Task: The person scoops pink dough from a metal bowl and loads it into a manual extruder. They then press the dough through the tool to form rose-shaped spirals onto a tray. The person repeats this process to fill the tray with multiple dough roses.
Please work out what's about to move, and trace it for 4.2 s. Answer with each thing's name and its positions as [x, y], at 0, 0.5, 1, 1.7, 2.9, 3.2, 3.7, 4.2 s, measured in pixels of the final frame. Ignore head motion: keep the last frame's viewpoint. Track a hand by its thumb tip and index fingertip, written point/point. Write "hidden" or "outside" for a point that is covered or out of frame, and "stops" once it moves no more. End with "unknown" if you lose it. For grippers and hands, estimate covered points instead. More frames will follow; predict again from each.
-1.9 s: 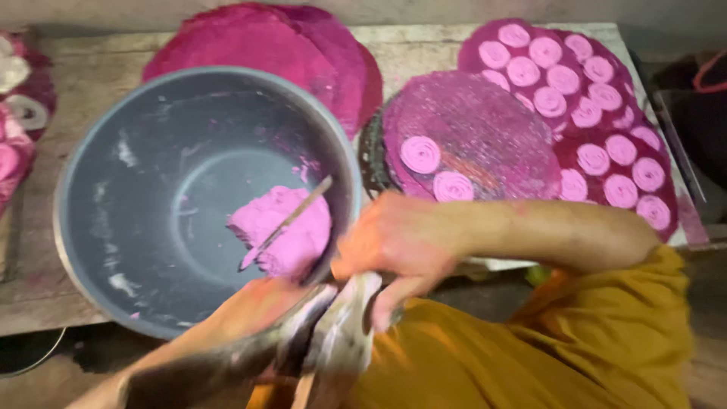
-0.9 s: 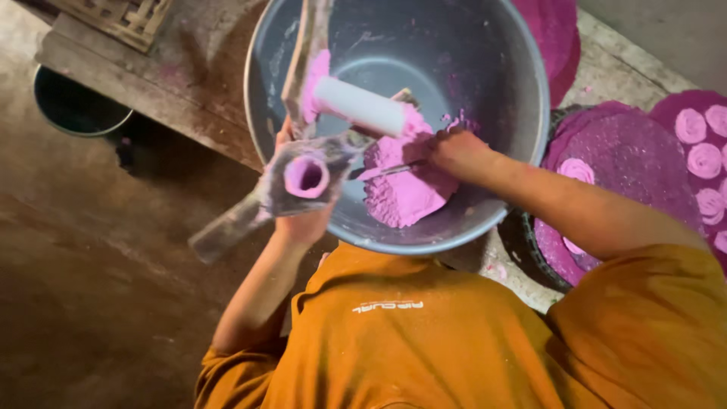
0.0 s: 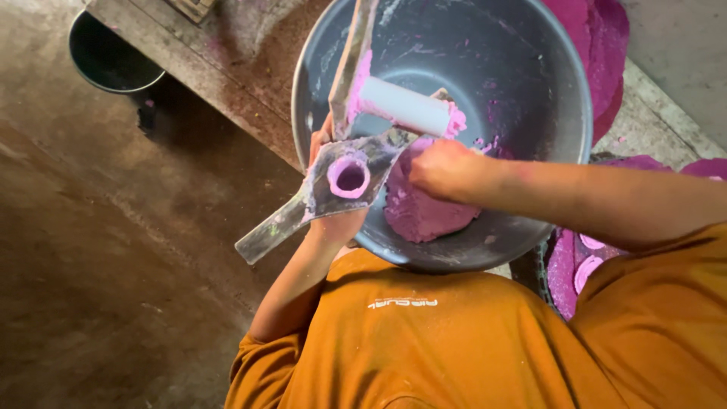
wooden-handled extruder barrel with copper tube: [348, 178] [352, 142] [401, 170] [369, 151] [373, 150] [399, 158] [403, 153] [383, 103]
wooden-handled plunger with white rod: [373, 97] [379, 68] [462, 123] [420, 97] [435, 86] [469, 110] [462, 103] [444, 19]
thin dough spatula stick: [464, 186] [499, 194] [493, 170] [482, 175] [524, 158] [494, 181] [496, 190] [435, 144]
left hand: [387, 161]/[369, 126] [378, 138]/[361, 105] [431, 187]/[433, 146] [395, 154]/[394, 105] [397, 151]/[406, 111] [433, 175]/[433, 112] [415, 156]/[415, 99] [409, 97]/[392, 35]
right hand: [430, 181]/[433, 181] [508, 210]/[487, 195] [472, 196]/[470, 187] [529, 209]/[498, 181] [598, 188]/[561, 168] [473, 185]/[472, 170] [475, 180]/[478, 170] [457, 176]/[454, 130]

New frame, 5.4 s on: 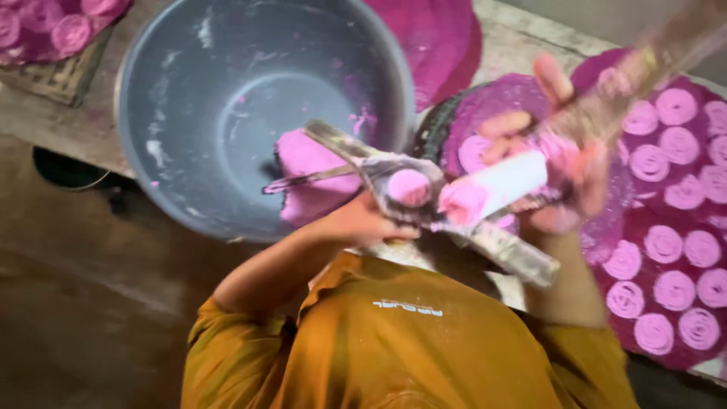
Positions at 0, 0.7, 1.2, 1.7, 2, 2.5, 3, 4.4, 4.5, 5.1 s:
wooden-handled extruder barrel with copper tube: [409, 190] [564, 206] [646, 178] [591, 169] [524, 202] [516, 180] [517, 175] [516, 161] [519, 168] [523, 200]
wooden-handled plunger with white rod: [540, 168] [628, 217] [703, 210] [648, 190] [574, 193] [558, 169] [559, 165] [553, 150] [557, 155] [567, 195]
round tray with purple mesh liner: [528, 159] [528, 159] [514, 171] [525, 172] [544, 160] stops
left hand: [422, 231]/[438, 188] [597, 232]/[602, 216] [477, 120]/[466, 99] [470, 215]/[434, 177] [491, 117]/[523, 107] [477, 107]/[495, 97] [463, 94]/[483, 95] [466, 63]/[494, 68] [468, 71]/[495, 78] [476, 106]/[502, 114]
right hand: [588, 163]/[551, 40] [670, 261]/[640, 191] [689, 257]/[629, 213] [648, 231]/[599, 211] [615, 228]/[554, 239] [593, 203]/[562, 232] [596, 192]/[571, 221] [583, 178]/[558, 210] [589, 188]/[564, 220] [607, 221]/[566, 246]

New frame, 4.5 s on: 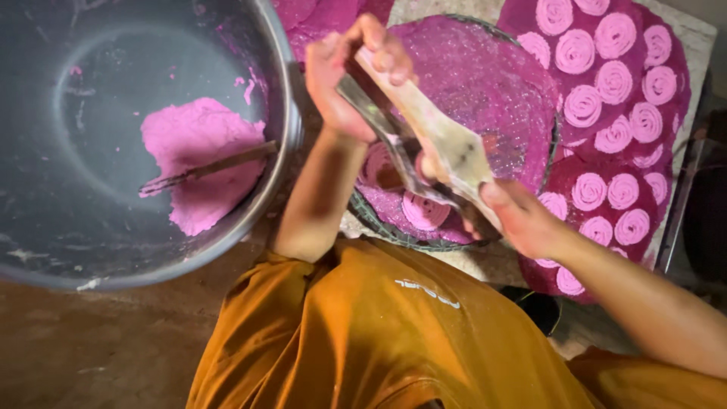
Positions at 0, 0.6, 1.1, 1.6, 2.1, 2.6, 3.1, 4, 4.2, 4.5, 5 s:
wooden-handled extruder barrel with copper tube: [411, 168] [415, 209] [454, 167] [483, 156] [517, 173] [529, 184] [514, 172] [463, 145] [473, 152] [464, 139] [464, 131]
wooden-handled plunger with white rod: [454, 153] [463, 204] [499, 165] [525, 159] [553, 195] [563, 211] [549, 190] [496, 132] [510, 140] [499, 127] [498, 117]
left hand: [330, 35]/[368, 49] [345, 92]/[380, 106] [410, 37]/[446, 58] [429, 160]/[437, 137] [415, 148]/[420, 135] [401, 146]/[412, 134] [448, 122]/[455, 94] [408, 27]/[431, 56] [408, 33]/[435, 61] [404, 6]/[433, 38] outside/[438, 24]
right hand: [491, 186]/[466, 214] [506, 225]/[468, 241] [530, 195]/[494, 210] [547, 200]/[504, 196] [560, 237]/[504, 211] [559, 251]/[511, 221] [552, 230]/[506, 209] [520, 159]/[506, 176] [534, 163]/[522, 191] [523, 155]/[505, 177] [525, 148]/[507, 171]

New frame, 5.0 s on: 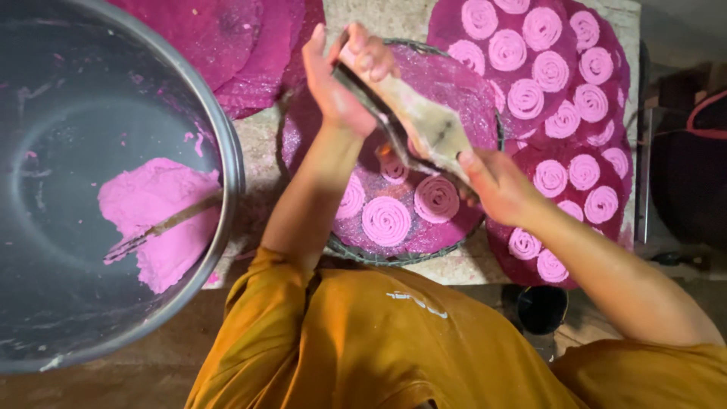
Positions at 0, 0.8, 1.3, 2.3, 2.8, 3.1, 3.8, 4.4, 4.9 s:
wooden-handled extruder barrel with copper tube: [403, 148] [437, 161] [468, 204] [524, 178] [544, 195] [546, 197] [542, 154] [219, 237] outside
wooden-handled plunger with white rod: [433, 128] [470, 148] [511, 200] [550, 191] [567, 215] [572, 214] [576, 157] [254, 212] outside
left hand: [317, 29]/[353, 52] [362, 51]/[386, 71] [393, 156]/[413, 140] [431, 150]/[437, 140] [424, 152]/[435, 133] [428, 140]/[438, 128] [186, 179]/[149, 169] [176, 347]/[145, 263] outside
right hand: [467, 154]/[458, 177] [499, 165]/[494, 195] [555, 228]/[511, 236] [563, 224]/[517, 219] [571, 246]/[533, 228] [572, 247]/[534, 226] [579, 203]/[535, 183] [311, 294]/[288, 251] outside

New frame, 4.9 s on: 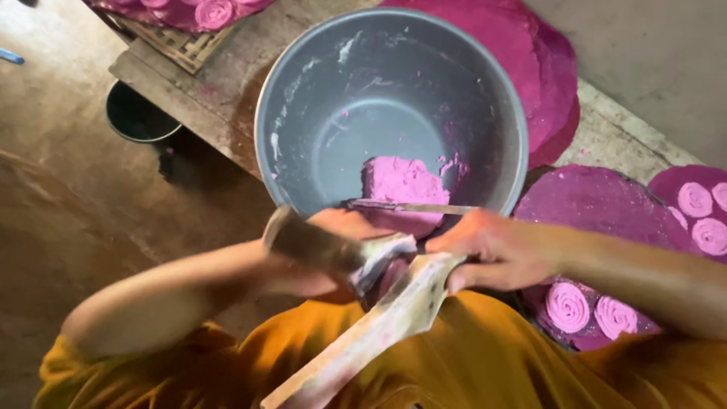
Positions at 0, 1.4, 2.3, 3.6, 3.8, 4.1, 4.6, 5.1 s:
wooden-handled extruder barrel with copper tube: [369, 264] [282, 179] [335, 172] [274, 135] [270, 106] [295, 118] [286, 120] [554, 277]
wooden-handled plunger with white rod: [409, 298] [317, 110] [379, 132] [297, 55] [281, 34] [296, 30] [340, 59] [704, 337]
thin dough spatula stick: [411, 207] hidden [449, 182] [370, 130] [349, 192] [368, 149] [401, 198] [437, 188]
left hand: [389, 280]/[407, 257] [320, 173]/[293, 139] [356, 190]/[341, 146] [298, 123]/[270, 86] [295, 106]/[274, 76] [307, 112]/[284, 86] [326, 150]/[332, 126] [566, 305]/[572, 282]
right hand: [452, 289]/[444, 273] [435, 215]/[416, 209] [422, 203]/[414, 191] [367, 156]/[351, 123] [357, 202]/[335, 177] [362, 164]/[358, 140] [419, 187]/[416, 145] [721, 376]/[697, 294]

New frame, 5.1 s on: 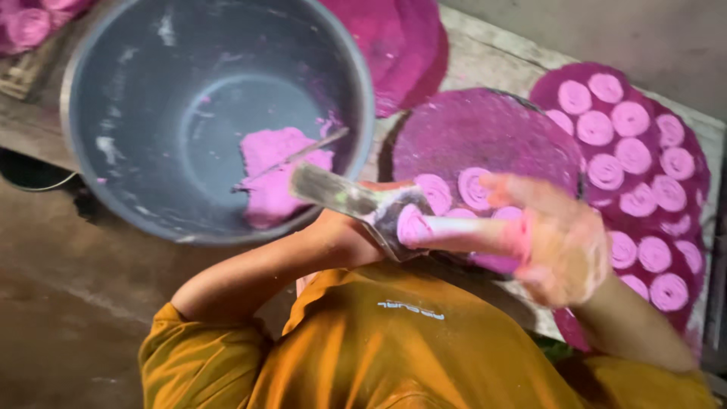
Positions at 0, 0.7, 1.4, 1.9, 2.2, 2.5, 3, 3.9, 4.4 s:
wooden-handled extruder barrel with copper tube: [400, 222] [545, 208] [575, 186] [502, 214] [485, 204] [502, 187] [513, 181] [519, 190] [512, 190]
wooden-handled plunger with white rod: [517, 239] [618, 227] [631, 215] [558, 205] [530, 194] [548, 178] [559, 169] [562, 183] [549, 180]
round tray with purple mesh liner: [486, 180] [486, 180] [513, 176] [509, 169] stops
left hand: [416, 245]/[417, 221] [550, 226]/[552, 202] [446, 192]/[431, 171] [477, 141]/[523, 99] [446, 125]/[464, 112] [450, 106]/[471, 102] [454, 87]/[478, 85] [462, 89]/[491, 97] [454, 85]/[480, 102]
right hand: [533, 270]/[507, 200] [659, 276]/[572, 222] [631, 257]/[572, 221] [587, 243]/[529, 252] [568, 230]/[540, 242] [582, 213]/[543, 226] [595, 209]/[555, 228] [597, 217]/[564, 246] [579, 217]/[549, 245]

